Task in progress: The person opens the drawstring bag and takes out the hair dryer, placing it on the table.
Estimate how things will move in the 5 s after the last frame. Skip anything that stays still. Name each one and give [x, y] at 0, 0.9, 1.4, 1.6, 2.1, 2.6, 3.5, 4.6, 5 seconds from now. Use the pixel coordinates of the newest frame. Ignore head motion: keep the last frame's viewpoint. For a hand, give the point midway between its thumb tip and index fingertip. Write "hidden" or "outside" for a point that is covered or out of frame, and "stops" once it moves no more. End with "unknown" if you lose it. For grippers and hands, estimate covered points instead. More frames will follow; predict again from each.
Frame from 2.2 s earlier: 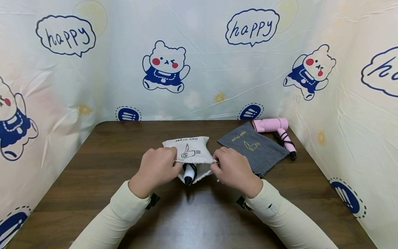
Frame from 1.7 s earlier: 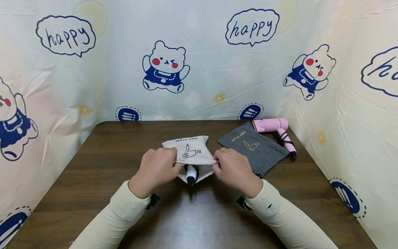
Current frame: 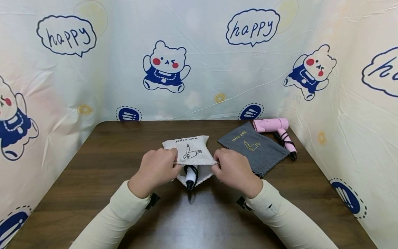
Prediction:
white cloth drawstring bag: [190, 155] [190, 155] [190, 156] [190, 156] [190, 158] [190, 161] [190, 164] [190, 162] [187, 161]
white hair dryer with black cord: [191, 172] [193, 174] [193, 175] [193, 176] [194, 179] [194, 187] [195, 195] [203, 185] [204, 182]
left hand: [166, 165] [165, 168] [165, 169] [165, 171] [164, 178] [167, 185] [167, 167] [160, 147] [155, 149]
right hand: [212, 166] [214, 164] [214, 164] [214, 165] [214, 168] [212, 173] [200, 197] [201, 190] [204, 187]

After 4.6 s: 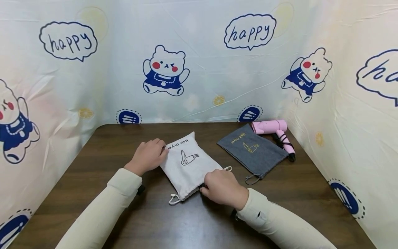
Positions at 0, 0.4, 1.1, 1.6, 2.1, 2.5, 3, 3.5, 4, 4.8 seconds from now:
white hair dryer with black cord: [202, 186] [204, 183] [210, 173] [211, 171] [213, 171] [213, 170] [214, 170] stops
left hand: [160, 149] [155, 151] [150, 154] [147, 156] [146, 156] [146, 156] [151, 155] [150, 156] stops
right hand: [201, 191] [203, 188] [206, 180] [208, 178] [212, 176] [217, 177] [212, 175] [210, 175] [213, 176] [220, 177]

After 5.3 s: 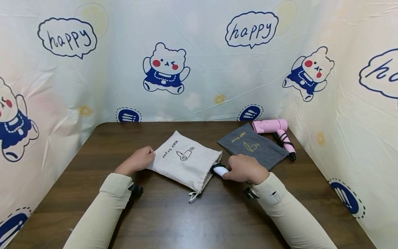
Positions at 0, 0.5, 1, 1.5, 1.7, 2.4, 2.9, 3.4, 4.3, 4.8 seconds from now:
white hair dryer with black cord: [218, 169] [216, 168] [215, 168] [217, 167] [216, 166] [216, 164] stops
right hand: [223, 177] [211, 173] [212, 173] [216, 174] [216, 174] [209, 167] [209, 167] [211, 168] [217, 170] [218, 172]

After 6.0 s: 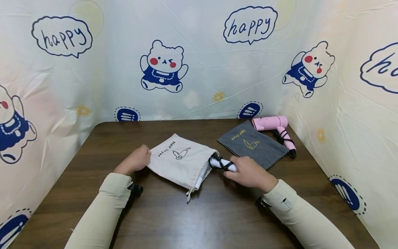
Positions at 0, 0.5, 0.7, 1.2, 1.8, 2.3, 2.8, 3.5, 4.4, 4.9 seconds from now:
white hair dryer with black cord: [215, 163] [215, 163] [215, 163] [213, 164] [212, 164] [213, 165] [214, 165] [218, 165] [223, 168] [218, 160]
left hand: [143, 154] [145, 155] [148, 156] [155, 147] [154, 143] [154, 147] stops
right hand: [223, 172] [224, 172] [225, 172] [222, 172] [223, 174] [227, 176] [229, 177] [236, 178] [244, 181] [237, 176]

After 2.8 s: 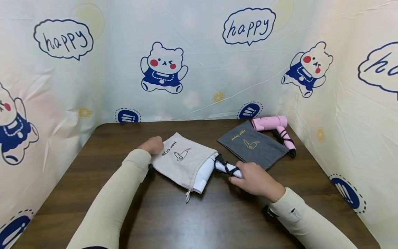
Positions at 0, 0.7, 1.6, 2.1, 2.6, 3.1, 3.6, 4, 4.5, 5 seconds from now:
white hair dryer with black cord: [215, 165] [219, 165] [223, 167] [218, 160] [213, 151] [208, 145] [202, 140] [200, 136] [199, 132] [198, 130]
right hand: [229, 177] [236, 178] [245, 181] [238, 175] [229, 167] [220, 161] [212, 155] [208, 152] [205, 147] [203, 145]

